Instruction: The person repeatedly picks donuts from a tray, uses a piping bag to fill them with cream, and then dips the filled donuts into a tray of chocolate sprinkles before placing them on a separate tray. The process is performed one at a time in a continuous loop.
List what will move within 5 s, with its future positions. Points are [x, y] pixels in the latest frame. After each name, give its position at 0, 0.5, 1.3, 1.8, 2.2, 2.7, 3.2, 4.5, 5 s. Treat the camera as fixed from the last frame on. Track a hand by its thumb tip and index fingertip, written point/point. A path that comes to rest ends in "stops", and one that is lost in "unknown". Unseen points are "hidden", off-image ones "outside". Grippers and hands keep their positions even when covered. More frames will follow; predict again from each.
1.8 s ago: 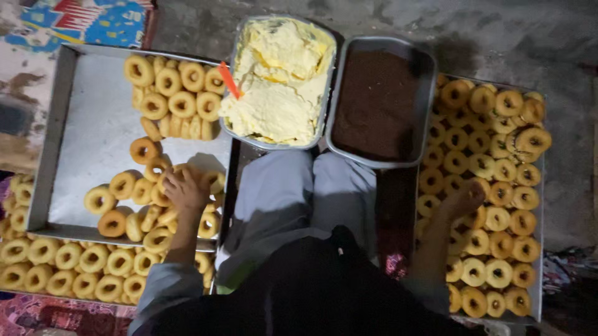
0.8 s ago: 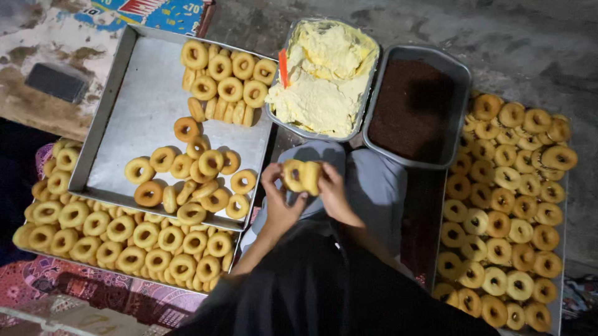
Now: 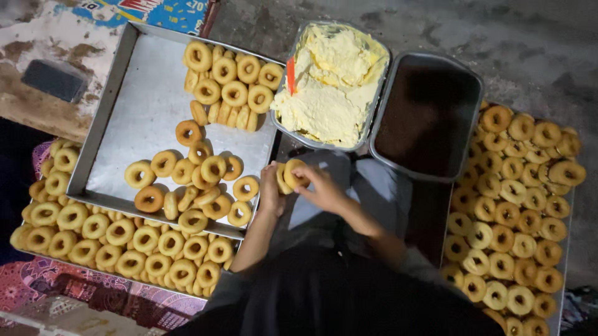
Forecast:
golden ring donut: [296, 174] [291, 133] [330, 123] [307, 138] [333, 138] [427, 148] [434, 120] [538, 163] [538, 163]
golden ring donut: [283, 178] [281, 149] [293, 148] [299, 153] [321, 150] [413, 127] [409, 134] hidden hidden
left hand: [271, 164]/[277, 164] [267, 140]/[282, 135] [276, 144]/[288, 138] [285, 146]/[299, 140] [310, 145]/[321, 139] [408, 136]/[408, 126] [404, 124]/[414, 124] [247, 129]/[228, 122] [300, 175]/[293, 164]
right hand: [295, 189]/[294, 171] [297, 146]/[294, 134] [325, 135]/[323, 122] [317, 153]/[313, 142] [340, 150]/[340, 140] [440, 149]/[439, 144] [436, 132]/[453, 118] [484, 154]/[499, 156] [311, 162]/[309, 150]

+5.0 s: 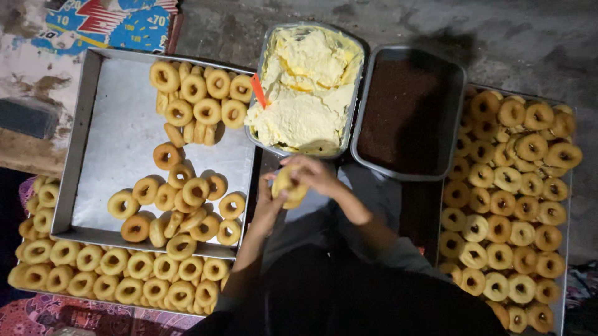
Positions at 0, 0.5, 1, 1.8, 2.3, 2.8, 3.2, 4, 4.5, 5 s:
golden ring donut: [289, 181] [300, 142] [301, 134] [324, 147] [409, 147] [421, 120] [491, 137] [498, 143] stops
golden ring donut: [292, 197] [280, 178] [277, 168] [306, 162] [391, 126] [395, 133] hidden hidden hidden hidden
golden ring donut: hidden hidden hidden hidden hidden hidden hidden hidden [188, 123] [286, 165]
golden ring donut: hidden hidden hidden hidden hidden hidden hidden hidden [204, 134] [276, 173]
left hand: [285, 190]/[276, 179] [261, 166]/[281, 164] [261, 166]/[272, 156] [292, 158]/[304, 149] [389, 132]/[387, 123] [391, 125]/[402, 124] [409, 133]/[406, 117] [208, 113]/[177, 110] [188, 124]/[174, 123] [261, 160]/[262, 160]
right hand: [296, 173]/[292, 162] [296, 160]/[293, 148] [297, 152]/[293, 144] [326, 167]/[322, 155] [416, 147]/[415, 141] [428, 131]/[437, 119] [497, 143]/[487, 136] [489, 158]/[500, 166] [394, 151]/[397, 146] [286, 176]/[288, 155]

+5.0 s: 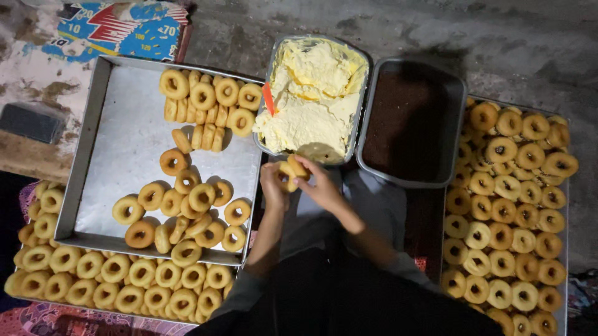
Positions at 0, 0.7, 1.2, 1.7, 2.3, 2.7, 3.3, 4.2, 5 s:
golden ring donut: [297, 168] [317, 135] [320, 135] [341, 148] [423, 158] [415, 139] [468, 146] [472, 142] [472, 142]
golden ring donut: [286, 176] [280, 172] [287, 167] [331, 162] [395, 136] [403, 149] hidden hidden hidden
golden ring donut: hidden hidden hidden hidden hidden hidden hidden [259, 180] [303, 153]
golden ring donut: hidden hidden hidden hidden hidden hidden hidden [250, 184] [269, 191]
left hand: [272, 163]/[273, 164] [264, 162]/[276, 159] [269, 163]/[284, 155] [318, 156]/[329, 151] [392, 140]/[388, 136] [397, 137]/[407, 136] [280, 154]/[278, 148] [260, 187]/[248, 185] [253, 187]/[265, 180]
right hand: [298, 179]/[300, 158] [316, 144]/[312, 138] [315, 143]/[312, 137] [345, 163]/[345, 154] [435, 159]/[433, 153] [434, 141]/[446, 131] [475, 148]/[470, 147] [329, 179]/[333, 159] [304, 167]/[298, 159]

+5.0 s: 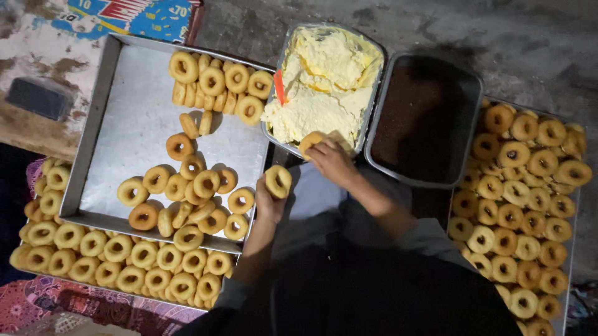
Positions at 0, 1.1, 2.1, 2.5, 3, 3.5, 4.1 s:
golden ring donut: [314, 144] [306, 147] [424, 149] [438, 132] [455, 128] [454, 132] [437, 130]
golden ring donut: [278, 181] [296, 164] [401, 138] [401, 136] [414, 139] [405, 132] [415, 137]
left hand: [262, 176]/[274, 169] [280, 156]/[295, 148] [395, 143]/[397, 134] [393, 132]/[400, 134] [409, 131]/[418, 131] [402, 132]/[404, 125] [411, 127]/[421, 126]
right hand: [315, 158]/[309, 150] [312, 164]/[307, 154] [431, 148]/[431, 144] [433, 150]/[439, 137] [439, 149]/[451, 135] [449, 140]/[457, 130] [448, 138]/[453, 127]

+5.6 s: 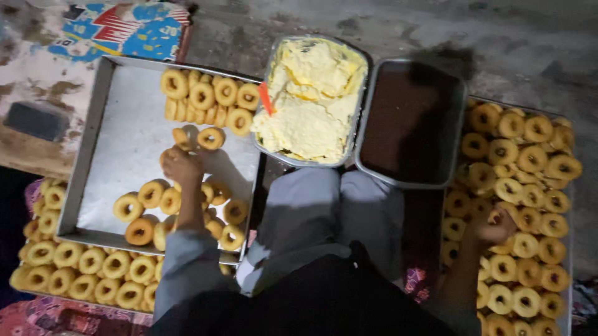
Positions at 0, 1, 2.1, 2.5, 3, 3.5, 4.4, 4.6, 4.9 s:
golden ring donut: [210, 138] [313, 177] [277, 142] [297, 153] [343, 161] [415, 142] [407, 139] [451, 150] [531, 182]
golden ring donut: [181, 138] [293, 199] [269, 161] [287, 163] [327, 159] [368, 149] [396, 149] [436, 154] hidden
left hand: [193, 151]/[177, 145] [286, 188]/[288, 185] [249, 160]/[267, 150] [272, 159]/[289, 150] [315, 156]/[331, 150] [362, 147]/[368, 152] [388, 138]/[399, 138] [414, 143]/[414, 142] [355, 160]/[359, 162]
right hand: [492, 205]/[507, 206] [312, 187]/[317, 166] [274, 152]/[274, 141] [299, 169]/[299, 158] [348, 178]/[344, 164] [412, 152]/[413, 140] [428, 146]/[437, 135] [467, 162]/[455, 155] [528, 188]/[526, 181]

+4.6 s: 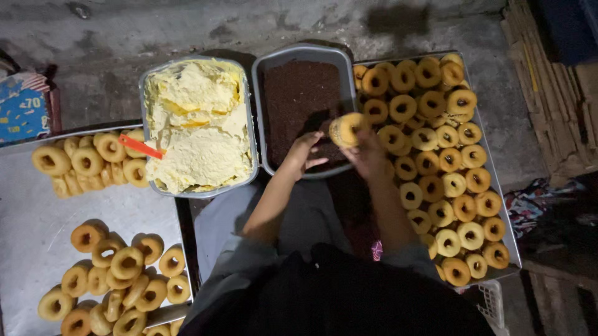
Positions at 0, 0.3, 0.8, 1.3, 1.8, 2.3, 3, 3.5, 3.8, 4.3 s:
golden ring donut: [351, 129] [430, 133] hidden hidden hidden hidden hidden hidden hidden hidden
browned ring donut: [87, 237] [87, 237] [87, 237] [87, 237] [87, 237] [87, 237] [87, 237] [91, 226] [114, 210] [211, 231]
golden ring donut: [107, 253] [107, 253] [107, 253] [107, 253] [107, 253] [107, 253] hidden hidden hidden [234, 231]
left hand: [316, 133]/[318, 131] [266, 171]/[268, 171] [242, 205]/[242, 206] [242, 204]/[245, 204] [238, 203]/[242, 205] [243, 209]/[244, 213] [100, 245]/[67, 254] [93, 221]/[74, 235] [115, 205]/[92, 216] [212, 223]/[201, 221]
right hand: [369, 135]/[357, 132] [436, 137]/[433, 130] [406, 110]/[417, 106] [284, 92]/[291, 78] [303, 98]/[310, 92] [296, 157]/[294, 138] [316, 143]/[323, 134] [349, 178]/[360, 169] [299, 195]/[304, 183] [228, 256]/[215, 244]

